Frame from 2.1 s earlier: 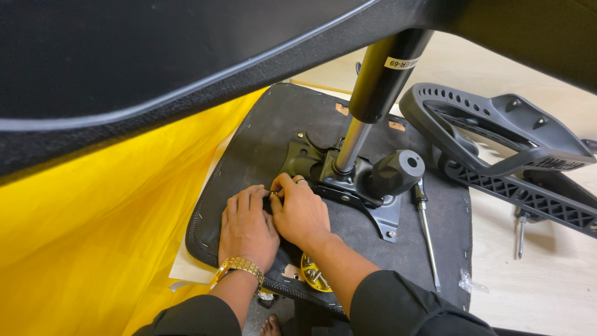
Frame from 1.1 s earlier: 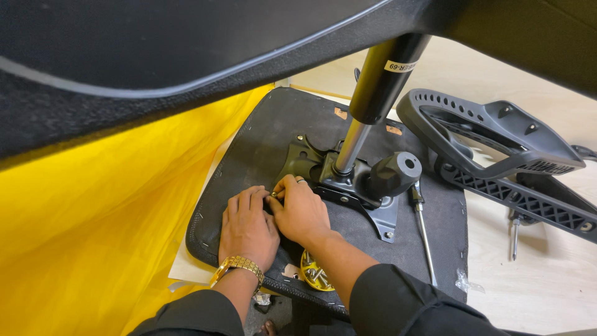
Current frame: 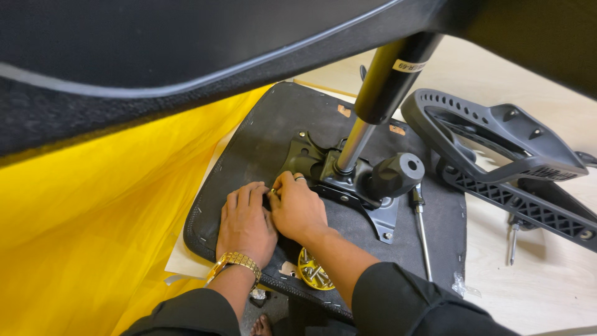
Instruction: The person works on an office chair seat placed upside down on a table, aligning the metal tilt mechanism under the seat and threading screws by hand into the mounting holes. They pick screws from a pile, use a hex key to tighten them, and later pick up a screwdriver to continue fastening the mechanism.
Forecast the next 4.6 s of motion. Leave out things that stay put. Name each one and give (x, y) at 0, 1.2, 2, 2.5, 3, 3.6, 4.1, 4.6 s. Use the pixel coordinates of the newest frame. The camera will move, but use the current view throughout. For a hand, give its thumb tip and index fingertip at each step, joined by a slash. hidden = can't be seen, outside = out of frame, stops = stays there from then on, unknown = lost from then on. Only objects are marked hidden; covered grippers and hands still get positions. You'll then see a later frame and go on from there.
silver screw: (273, 190) (291, 210) stops
left hand: (265, 212)/(265, 190) (297, 251)/(292, 243) (308, 263)/(295, 240) (295, 245)/(295, 236) (303, 241)/(288, 238) (299, 235)/(286, 234) (312, 238)/(294, 229) (294, 235)/(283, 232)
right hand: (272, 197)/(280, 187) (295, 252)/(299, 247) (389, 276)/(390, 278) (405, 261)/(396, 255) (400, 248)/(388, 242) (403, 280)/(399, 264) outside/(394, 313) (440, 248)/(409, 247)

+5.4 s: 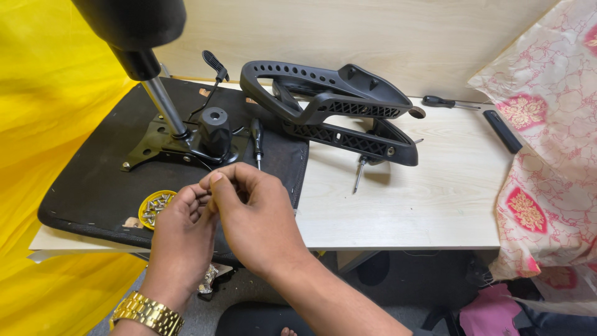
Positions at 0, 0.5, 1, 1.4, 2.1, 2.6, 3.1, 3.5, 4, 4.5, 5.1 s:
silver screw: hidden hidden (206, 214) (210, 210) (234, 176) (246, 154) (245, 127) (246, 129) (227, 143) (206, 152) (225, 143)
black five-star chair base: (131, 21) (131, 21) (131, 21) (131, 21) (131, 21) (131, 21) (131, 21) (131, 21) outside outside outside
left hand: (222, 196)/(226, 189) (218, 207)/(228, 200) (207, 224)/(214, 215) (207, 220)/(212, 215) (234, 182)/(236, 181) (193, 129)/(207, 131) (183, 93)/(201, 83) (131, 49)/(195, 34) (69, 16)/outside outside/(52, 9) (179, 154)/(204, 154)
right hand: (215, 177)/(204, 190) (220, 191)/(230, 180) (209, 210)/(215, 209) (212, 200)/(218, 196) (241, 167)/(239, 163) (253, 146)/(252, 150) (251, 116)/(244, 120) (250, 120)/(242, 123) (230, 133)/(222, 135) (207, 139)/(200, 142) (226, 135)/(227, 136)

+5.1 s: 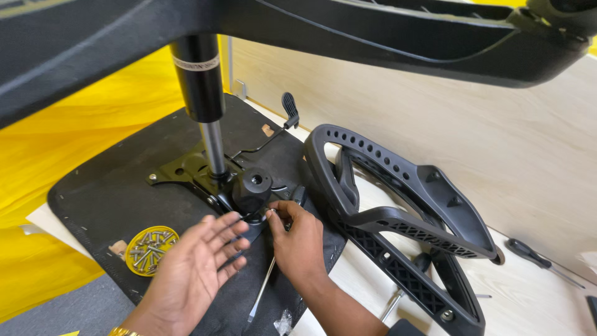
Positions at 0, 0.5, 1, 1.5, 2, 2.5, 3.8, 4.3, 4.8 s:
silver screw: (265, 217) (289, 196) (289, 193) (291, 194) hidden hidden hidden hidden hidden
left hand: (209, 221)/(238, 221) (284, 264)/(283, 239) (287, 257)/(286, 230) (286, 263)/(285, 232) (286, 263)/(287, 231) (287, 263)/(286, 232) (285, 264)/(283, 232) (285, 262)/(281, 233) (284, 265)/(285, 237)
right hand: (269, 210)/(272, 207) (294, 201)/(297, 196) (291, 195)/(292, 194) (299, 204)/(293, 190) (303, 210)/(289, 185) (288, 194)/(293, 188) (290, 192)/(296, 193) (292, 195)/(295, 193) (285, 196)/(296, 193)

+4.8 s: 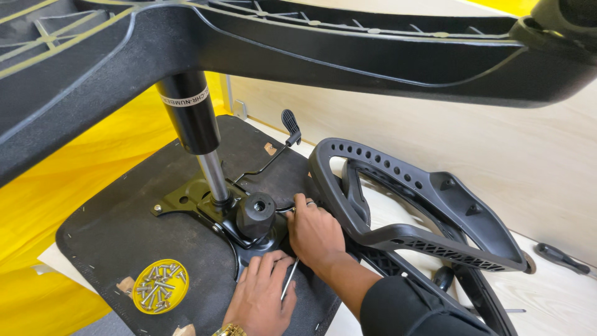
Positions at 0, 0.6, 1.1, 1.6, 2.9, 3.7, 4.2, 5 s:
left hand: (292, 287)/(292, 257) (293, 286)/(292, 258) (284, 278)/(285, 257) (268, 271)/(267, 248) stops

